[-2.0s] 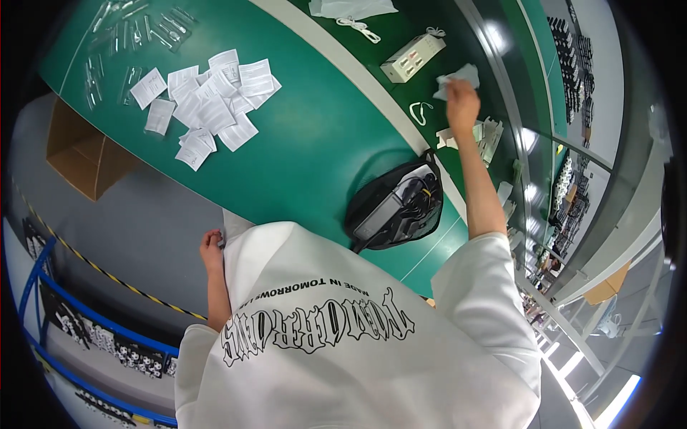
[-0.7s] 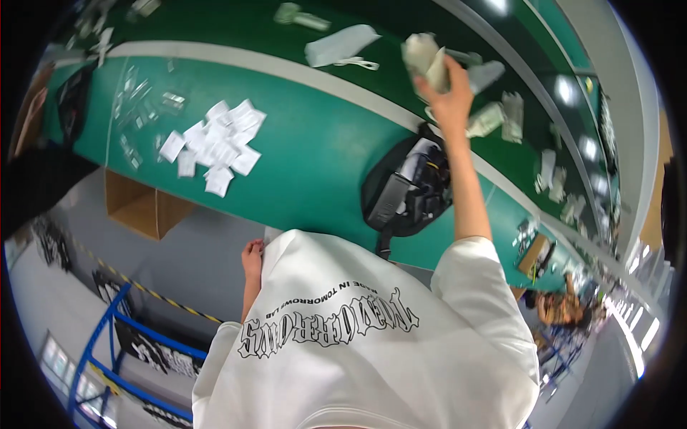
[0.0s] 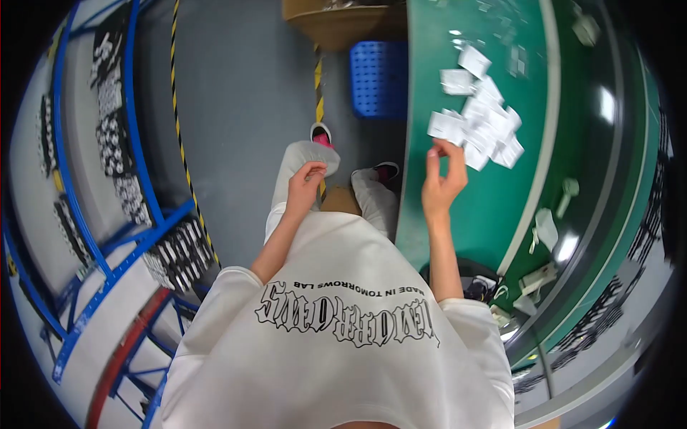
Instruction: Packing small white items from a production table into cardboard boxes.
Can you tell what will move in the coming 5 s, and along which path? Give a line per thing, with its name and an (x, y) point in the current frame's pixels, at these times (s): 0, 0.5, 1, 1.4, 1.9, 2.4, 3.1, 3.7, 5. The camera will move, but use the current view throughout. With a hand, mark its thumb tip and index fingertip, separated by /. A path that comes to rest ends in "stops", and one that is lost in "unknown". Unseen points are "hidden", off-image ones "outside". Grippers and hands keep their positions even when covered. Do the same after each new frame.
pile of white folded leaflets: (481, 116) (481, 116) (481, 116) (481, 116) (481, 116) (483, 143) (497, 156) (506, 167) (506, 167)
clear plastic tray: hidden (318, 57) (322, 59) (296, 71) hidden hidden hidden hidden hidden
clear plastic tray: hidden (319, 76) (329, 95) (307, 64) hidden hidden hidden hidden hidden
white folded leaflet: hidden hidden hidden hidden hidden (604, 43) (604, 43) (604, 43) (542, 155)
left hand: (323, 172)/(326, 167) (299, 94)/(304, 89) (324, 75)/(329, 66) (294, 80)/(297, 78) outside (470, 147)/(494, 137) (472, 161)/(493, 152) outside unknown
right hand: (433, 153)/(437, 142) (323, 101)/(331, 90) (320, 107)/(326, 99) (306, 77)/(322, 67) (420, 110)/(444, 110) (489, 168)/(513, 182) (533, 140)/(550, 151) (574, 90)/(585, 92) (533, 168)/(534, 163)

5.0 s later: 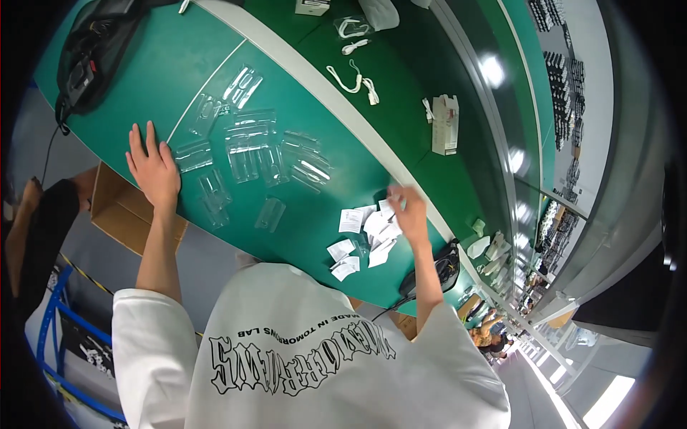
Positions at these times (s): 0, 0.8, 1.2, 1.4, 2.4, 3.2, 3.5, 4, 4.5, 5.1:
clear plastic tray: (350, 27) (387, 53) (392, 69) (365, 89) hidden hidden hidden hidden hidden hidden
clear plastic tray: hidden hidden hidden hidden (319, 14) (319, 14) (319, 14) (348, 51) (388, 71) (407, 96)
coiled white cable: hidden hidden hidden hidden hidden (334, 20) (334, 20) (345, 49) (394, 78) (405, 96)
white drawstring pouch: (379, 13) (379, 13) (379, 13) (379, 13) (445, 77) (437, 115) (442, 145) stops
right hand: (394, 193)/(392, 187) (381, 67)/(384, 53) (397, 79)/(402, 69) (371, 105)/(377, 90) (444, 99)/(448, 99) (452, 139)/(459, 142) (353, 39)/(366, 22) (350, 54)/(362, 53) (390, 75)/(393, 75) (416, 93)/(417, 88)

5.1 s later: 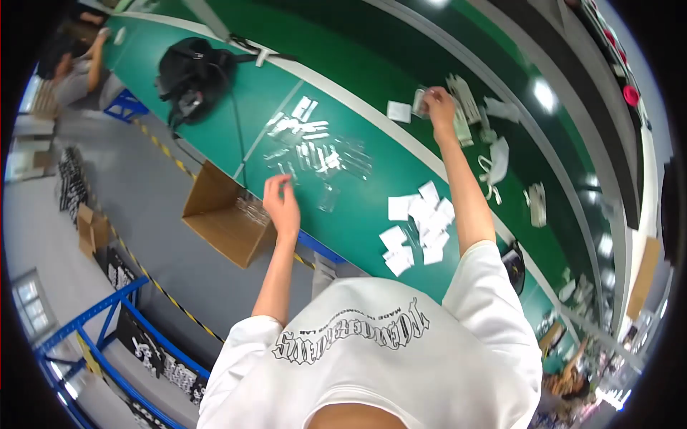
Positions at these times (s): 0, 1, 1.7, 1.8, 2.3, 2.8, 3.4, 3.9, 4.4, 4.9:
clear plastic tray: (423, 102) (468, 230) (492, 212) (487, 215) (377, 158) hidden hidden hidden hidden hidden
coiled white cable: (420, 101) (443, 214) (440, 162) (506, 187) stops
white folded leaflet: (399, 112) (399, 112) (399, 112) (402, 134) (448, 154) (422, 160) (341, 219) stops
white and green product carton: (462, 127) (462, 127) (462, 127) (462, 127) (462, 127) (462, 127) (462, 127) (462, 127) (462, 127) (507, 202)
left hand: (289, 185)/(289, 175) (474, 224)/(466, 228) (472, 166)/(471, 167) (456, 151)/(454, 152) (348, 211)/(351, 210) (386, 221)/(387, 220) (353, 236)/(353, 235) (333, 237)/(330, 236) (313, 253)/(310, 249) (311, 279)/(310, 275)
right hand: (427, 97)/(427, 94) (476, 230)/(476, 225) (497, 213)/(497, 209) (492, 215)/(493, 211) (396, 179)/(395, 167) (424, 162)/(424, 155) (538, 140)/(540, 137) (545, 183)/(551, 179) (498, 176)/(516, 161) (513, 186)/(535, 172)

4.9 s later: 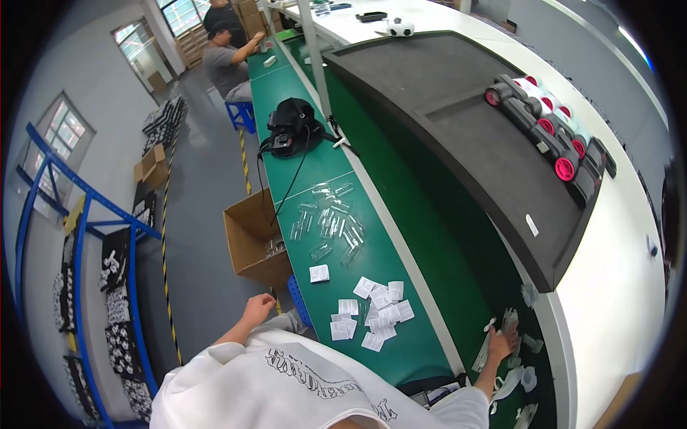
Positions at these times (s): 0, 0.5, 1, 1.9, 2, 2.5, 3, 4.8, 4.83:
white and green product carton: (486, 350) (486, 365) (483, 374) (509, 396) stops
white drawstring pouch: (510, 383) (510, 383) (510, 383) (517, 418) (517, 421) (513, 424) (513, 424) hidden hidden
left hand: (274, 304)/(275, 302) (287, 306)/(288, 305) (296, 294)/(299, 296) (312, 272)/(309, 275) (316, 271)/(313, 273) (311, 291)/(305, 292) (314, 287)/(318, 273) (301, 253)/(301, 245) (299, 247)/(298, 239)
right hand: (494, 330)/(522, 320) (492, 354)/(519, 343) (496, 364)/(515, 367) (511, 394)/(523, 394) (510, 400)/(521, 399) (450, 405)/(456, 403) (377, 332)/(387, 322) (364, 264)/(369, 266) (363, 260)/(369, 262)

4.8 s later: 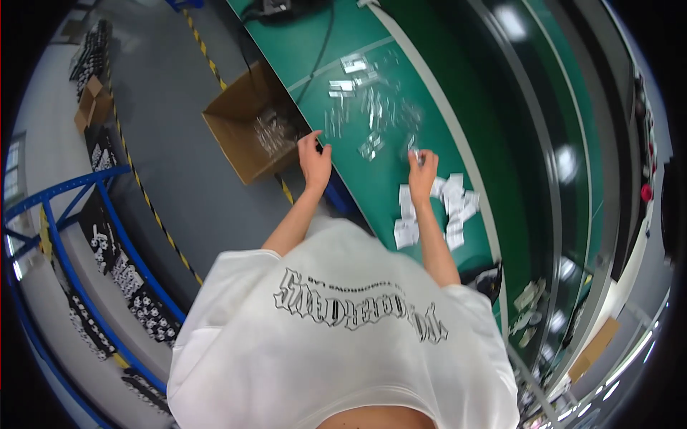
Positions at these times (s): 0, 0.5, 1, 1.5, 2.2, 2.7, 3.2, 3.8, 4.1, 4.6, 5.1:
pile of clear plastic trays: (370, 105) (369, 99) (344, 85) (295, 84) (255, 118) (255, 118) (255, 118) (255, 118) (255, 118) hidden hidden
left hand: (330, 147)/(324, 136) (382, 164)/(378, 132) (359, 130)/(351, 109) (313, 116)/(295, 104) (282, 135)/(277, 125) (277, 66)/(276, 56) (248, 69)/(251, 62) (241, 104)/(240, 98) (254, 131)/(257, 126) (430, 182)/(445, 167) (445, 231)/(463, 219)
right hand: (415, 156)/(419, 156) (405, 134)/(423, 122) (363, 102)/(371, 85) (310, 89)/(312, 75) (377, 84)/(385, 70) (347, 49)/(346, 35) (283, 57)/(279, 47) (253, 72)/(250, 71) (355, 76)/(354, 73) (428, 269)/(441, 273) (404, 316)/(403, 322)

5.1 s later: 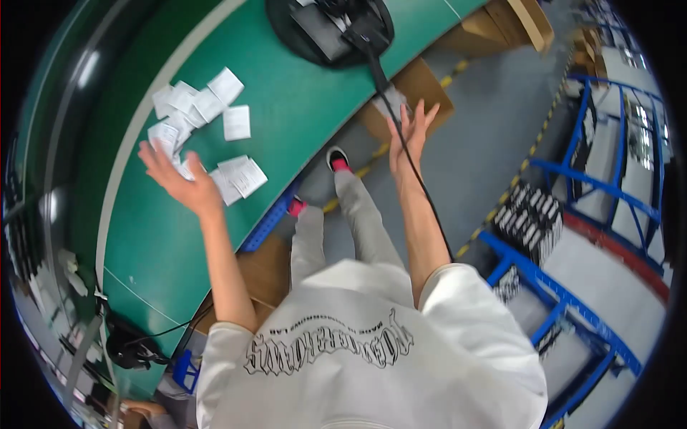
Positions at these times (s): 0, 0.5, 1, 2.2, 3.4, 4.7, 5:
pile of white folded leaflets: (199, 120) (199, 120) (199, 120) (186, 131) (397, 92) stops
white folded leaflet: hidden hidden hidden (232, 166) (232, 166) (258, 184) (451, 56)
white folded leaflet: (247, 177) (247, 177) (247, 177) (247, 177) (247, 177) (291, 147) (459, 48)
left hand: (194, 150)/(163, 138) (285, 202)/(273, 180) (205, 186)/(174, 178) (174, 136)/(166, 126) (470, 110)/(467, 100) (257, 184)/(258, 182) (352, 106)/(347, 90)
right hand: (396, 114)/(416, 100) (369, 65)/(378, 32) (370, 63)/(388, 38) (172, 133)/(167, 123) (457, 94)/(454, 85) (287, 157)/(279, 145) (449, 58)/(445, 52)

